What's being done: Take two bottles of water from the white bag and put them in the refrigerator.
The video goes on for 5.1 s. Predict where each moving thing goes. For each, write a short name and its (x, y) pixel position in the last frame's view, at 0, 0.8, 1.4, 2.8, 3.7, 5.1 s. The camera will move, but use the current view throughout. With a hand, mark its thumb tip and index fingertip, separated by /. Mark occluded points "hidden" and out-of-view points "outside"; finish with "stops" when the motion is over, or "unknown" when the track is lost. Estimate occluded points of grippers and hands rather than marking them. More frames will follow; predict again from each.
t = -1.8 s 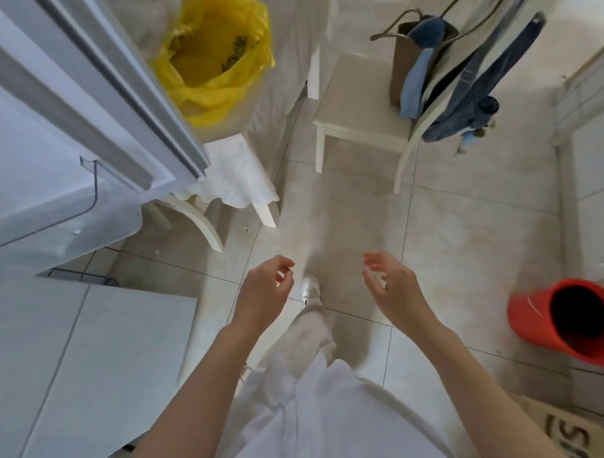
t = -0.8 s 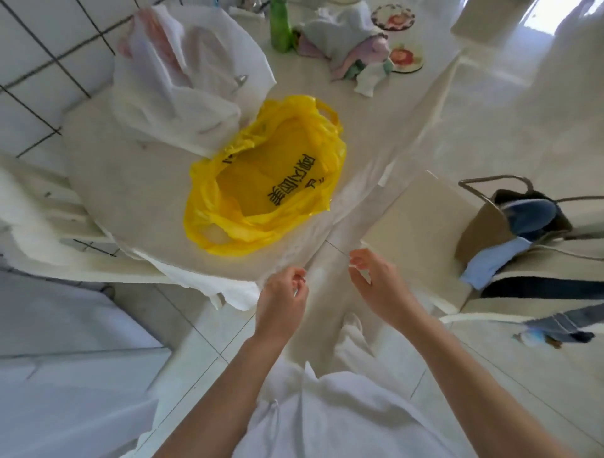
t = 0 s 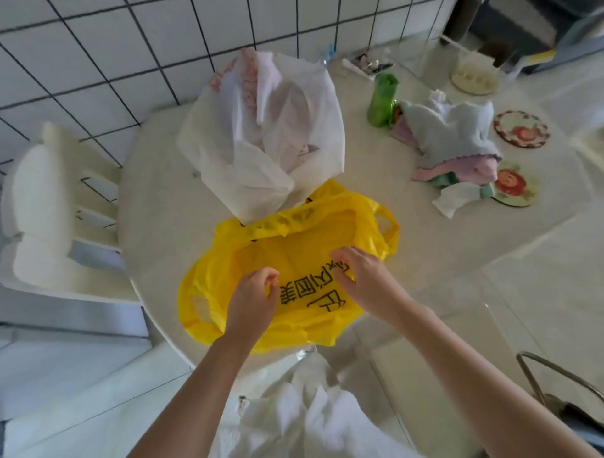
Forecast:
white plastic shopping bag: (264, 134) (267, 130) (271, 141) (261, 127) (258, 118) (262, 126)
left hand: (272, 280)/(278, 274) (263, 175)/(274, 162) (205, 198)/(221, 181) (208, 115)/(180, 80) (175, 154)/(178, 135) (246, 166)/(246, 159)
right hand: (333, 267)/(330, 255) (290, 156)/(278, 141) (295, 133)/(298, 140) (290, 71)/(265, 43) (298, 66)/(289, 55) (294, 138)/(287, 133)

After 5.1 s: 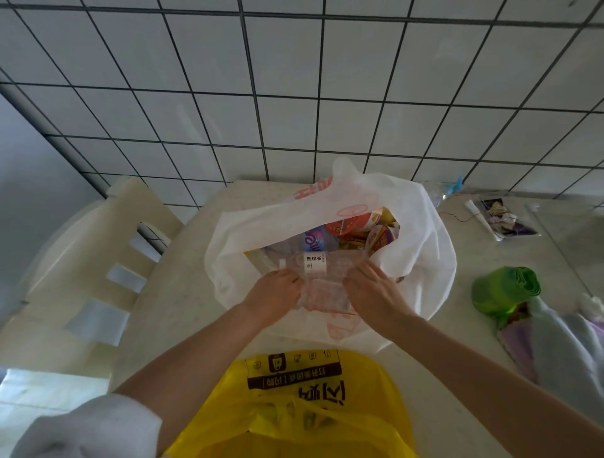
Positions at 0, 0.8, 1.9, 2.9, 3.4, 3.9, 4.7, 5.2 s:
white-capped water bottle with red label: hidden hidden (291, 289) (240, 317) outside outside hidden hidden
white-capped water bottle with red label: hidden (339, 298) (353, 294) (326, 324) outside outside hidden hidden
left hand: (287, 305)/(292, 298) (279, 305)/(300, 296) (306, 302)/(297, 264) (265, 340)/(233, 293) outside unknown
right hand: (359, 301)/(353, 292) (373, 315)/(357, 276) (348, 318)/(357, 272) (301, 365)/(332, 288) outside unknown

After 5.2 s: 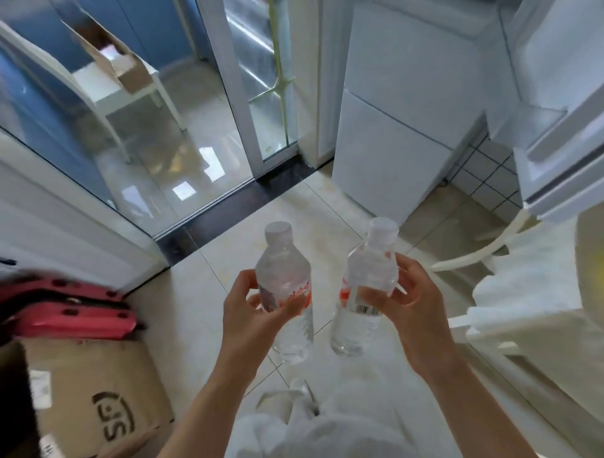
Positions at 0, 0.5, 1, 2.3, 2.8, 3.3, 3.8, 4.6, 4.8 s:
white-capped water bottle with red label: (286, 295) (291, 164) (330, 44) outside outside outside outside outside outside
white-capped water bottle with red label: (365, 288) (345, 143) (371, 13) outside outside outside outside outside outside
left hand: (309, 302)/(281, 279) (310, 176)/(287, 163) (344, 58)/(325, 50) outside outside outside outside outside outside
right hand: (353, 299)/(377, 256) (337, 168)/(356, 142) (365, 38)/(385, 25) outside outside outside outside outside outside

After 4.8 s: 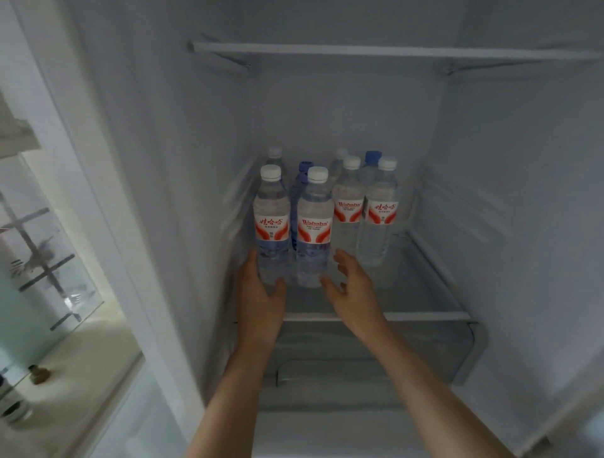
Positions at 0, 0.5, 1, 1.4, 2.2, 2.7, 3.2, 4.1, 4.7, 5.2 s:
left hand: (281, 278)/(265, 245) outside/(354, 450) unknown
right hand: (320, 276)/(330, 249) outside unknown

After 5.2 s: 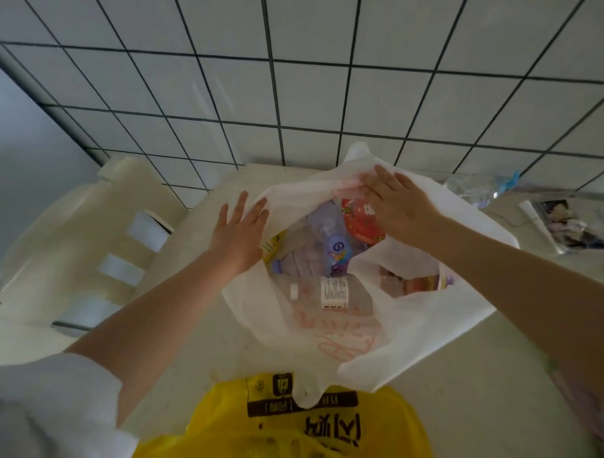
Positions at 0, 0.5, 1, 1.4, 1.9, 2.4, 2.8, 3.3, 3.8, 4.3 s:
blue-capped water bottle: (313, 259) (319, 260) (316, 262) (315, 267) (274, 303) (297, 359) (299, 353) (281, 367) outside hidden
blue-capped water bottle: (326, 227) (326, 227) (326, 227) (335, 229) (357, 294) (351, 358) (353, 353) (357, 372) outside outside
left hand: (261, 244)/(265, 204) (278, 264)/(288, 257) (286, 267)/(285, 257) (296, 278)/(293, 259) (272, 292)/(269, 263) (302, 367)/(302, 340) (323, 378)/(292, 329) (312, 393)/(279, 361) outside unknown
right hand: (389, 212)/(371, 190) (351, 240)/(328, 219) (341, 235)/(326, 224) (345, 225)/(349, 200) (361, 269)/(373, 250) (348, 351)/(360, 327) (330, 381)/(359, 331) (331, 398)/(362, 349) outside unknown

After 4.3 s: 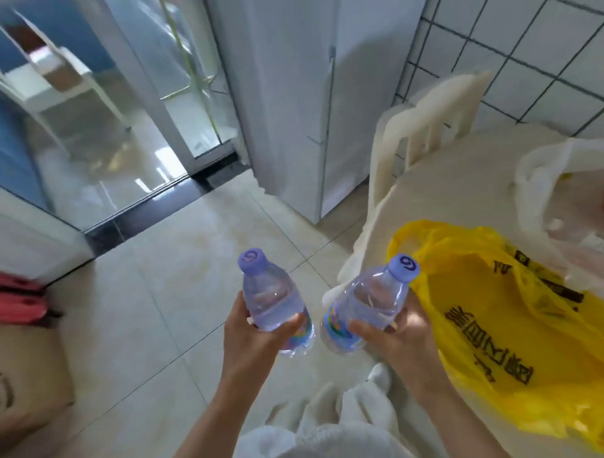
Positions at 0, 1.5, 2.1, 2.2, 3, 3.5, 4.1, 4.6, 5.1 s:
blue-capped water bottle: (276, 304) (80, 151) (103, 57) (118, 43) outside outside outside outside outside
blue-capped water bottle: (368, 304) (119, 140) (134, 63) (146, 47) outside outside outside outside outside
left hand: (302, 326)/(279, 291) (94, 151)/(76, 144) (115, 73)/(96, 49) (130, 59)/(112, 34) outside outside outside outside outside
right hand: (347, 330)/(369, 289) (99, 146)/(129, 130) (119, 71)/(146, 58) (131, 54)/(160, 43) outside outside outside outside outside

